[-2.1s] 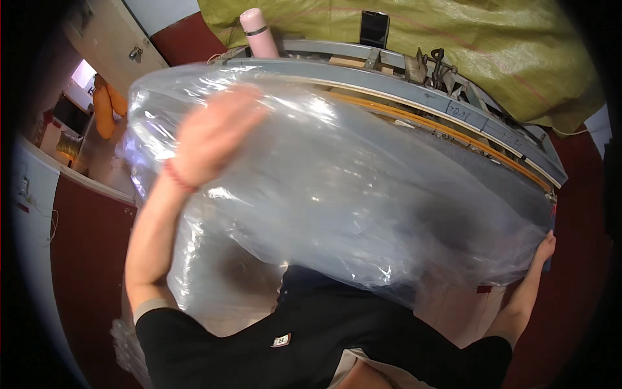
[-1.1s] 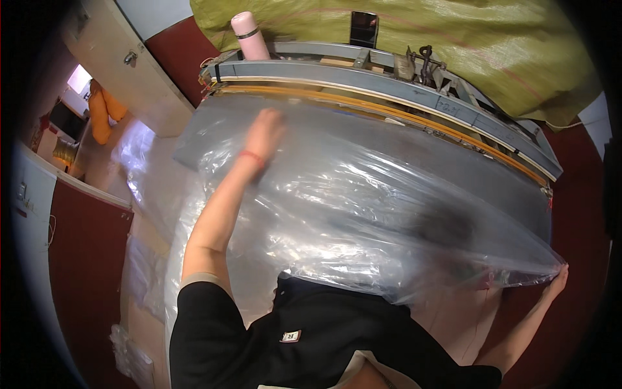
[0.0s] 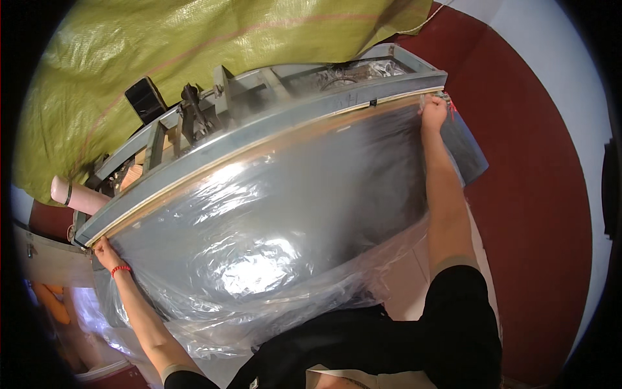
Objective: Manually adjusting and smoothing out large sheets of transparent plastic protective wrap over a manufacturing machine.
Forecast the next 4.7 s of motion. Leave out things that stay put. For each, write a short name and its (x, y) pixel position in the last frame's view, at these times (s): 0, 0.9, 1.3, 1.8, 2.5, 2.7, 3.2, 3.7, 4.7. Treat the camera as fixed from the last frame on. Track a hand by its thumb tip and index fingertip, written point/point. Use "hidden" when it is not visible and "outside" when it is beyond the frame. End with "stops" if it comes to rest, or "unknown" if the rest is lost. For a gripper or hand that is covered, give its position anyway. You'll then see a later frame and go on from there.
large transparent plastic sheet: (282, 224) (311, 242) (258, 301) (253, 312) (270, 278) (282, 257) (327, 244) (328, 227) (206, 342)
left hand: (101, 237)/(104, 239) (100, 270)/(101, 269) (150, 283)/(148, 281) (192, 337)/(190, 332) (91, 275)/(86, 273) (106, 270)/(98, 266) (249, 250)/(253, 240) (423, 276)/(419, 251) unknown
right hand: (426, 93)/(430, 96) (466, 122)/(464, 118) (357, 170)/(354, 137) (338, 191)/(341, 189) (481, 138)/(480, 139) (474, 140)/(476, 141) (478, 144)/(480, 145) (475, 141)/(475, 142) (470, 134)/(472, 134)

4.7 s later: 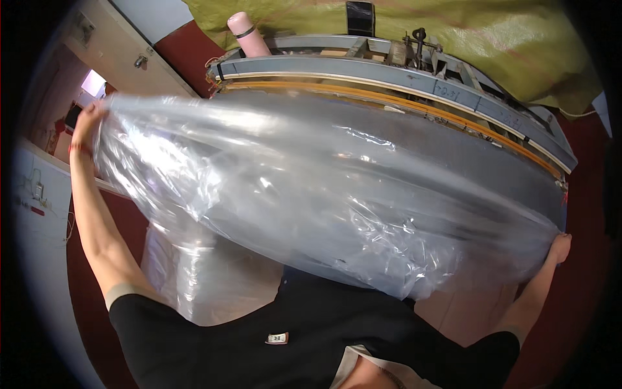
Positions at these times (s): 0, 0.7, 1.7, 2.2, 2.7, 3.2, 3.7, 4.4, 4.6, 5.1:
large transparent plastic sheet: (311, 194) (341, 191) (342, 192) (344, 202) (402, 188) (408, 177) (401, 179) (340, 208) (326, 220) (367, 233)
left hand: (103, 110)/(105, 104) (259, 136)/(261, 117) (261, 107)/(261, 110) (276, 118)/(274, 110) (230, 87)/(235, 95) (236, 87)/(236, 91) (232, 90)/(233, 91) (245, 134)/(245, 131) (240, 150)/(242, 146) (242, 203)/(243, 197)
right hand: (565, 233)/(566, 236) (568, 238)/(569, 242) (568, 240)/(569, 244) (580, 286)/(580, 281) (578, 216)/(576, 218) (559, 176)/(559, 181) (567, 180)/(562, 182) (468, 128)/(474, 105) (309, 138)/(310, 115) (565, 231)/(564, 229)

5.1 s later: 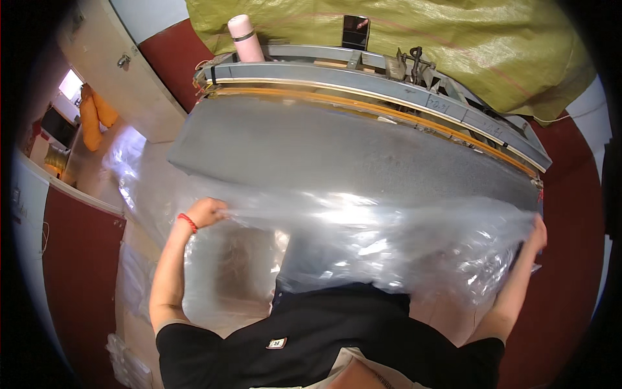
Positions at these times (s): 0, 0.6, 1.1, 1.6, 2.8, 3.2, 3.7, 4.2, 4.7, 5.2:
large transparent plastic sheet: (360, 238) (365, 214) (384, 224) (392, 215) (361, 229) (376, 218) (408, 202) (396, 190) (390, 188) (410, 208)
left hand: (226, 218)/(225, 211) (201, 130)/(194, 121) (333, 123)/(334, 121) (432, 270)/(447, 259) (282, 237)/(284, 240) (334, 147)/(334, 133) (297, 100)/(303, 107) (259, 92)/(256, 97) (242, 95)/(250, 103) (351, 128)/(351, 130)
right hand: (538, 217)/(537, 215) (540, 229)/(541, 232) (539, 226)/(540, 229) (537, 223)/(538, 225) (538, 221)/(540, 226) (549, 229)/(546, 230) (562, 213)/(554, 212) (519, 163)/(519, 169) (523, 167)/(524, 169) (560, 204)/(567, 204)

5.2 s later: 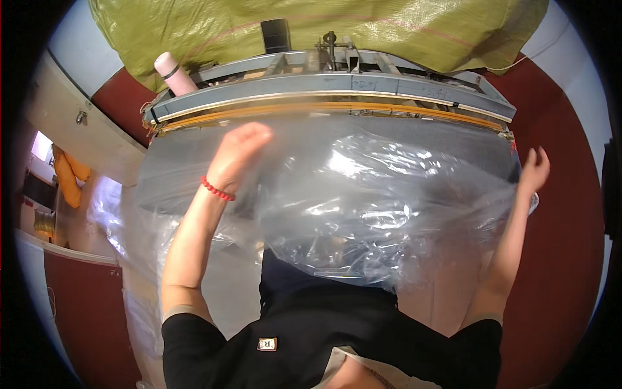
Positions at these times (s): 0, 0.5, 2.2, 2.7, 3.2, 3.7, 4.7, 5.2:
large transparent plastic sheet: (350, 199) (306, 239) (355, 205) (346, 230) (299, 216) (264, 197) (288, 212) (292, 215)
left hand: (267, 137)/(269, 139) (268, 177)/(260, 170) (418, 266)/(426, 250) (320, 291)/(347, 289) (185, 253)/(193, 244) (88, 148)/(86, 149) (208, 155)/(203, 154) (217, 154)/(212, 150)
right hand: (534, 149)/(542, 147) (286, 176)/(286, 171) (513, 162)/(515, 170) (514, 164)/(517, 169) (514, 162)/(517, 167) (515, 164)/(517, 169) (525, 171)/(524, 174) (551, 198)/(548, 195)

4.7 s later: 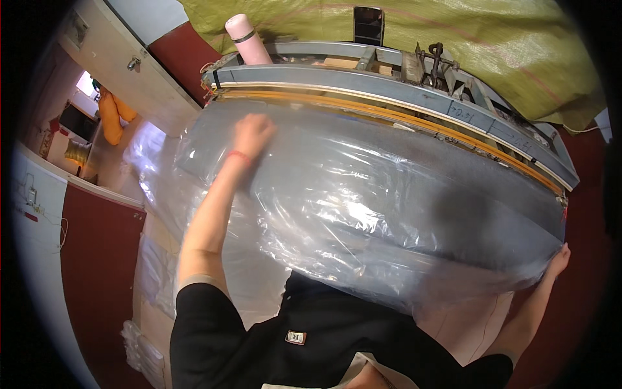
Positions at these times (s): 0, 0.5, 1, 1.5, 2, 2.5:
large transparent plastic sheet: (345, 214) (350, 220) (412, 206) (413, 192) (399, 199) (341, 201)
left hand: (275, 129)/(269, 127) (286, 131)/(281, 125) (242, 97)/(243, 103) (235, 96)/(234, 101) (239, 97)/(238, 98) (198, 135)/(194, 126)
right hand: (566, 245)/(564, 247) (575, 283)/(574, 278) (563, 200)/(562, 201) (558, 191)/(557, 195) (565, 186)/(567, 188) (387, 156)/(393, 156)

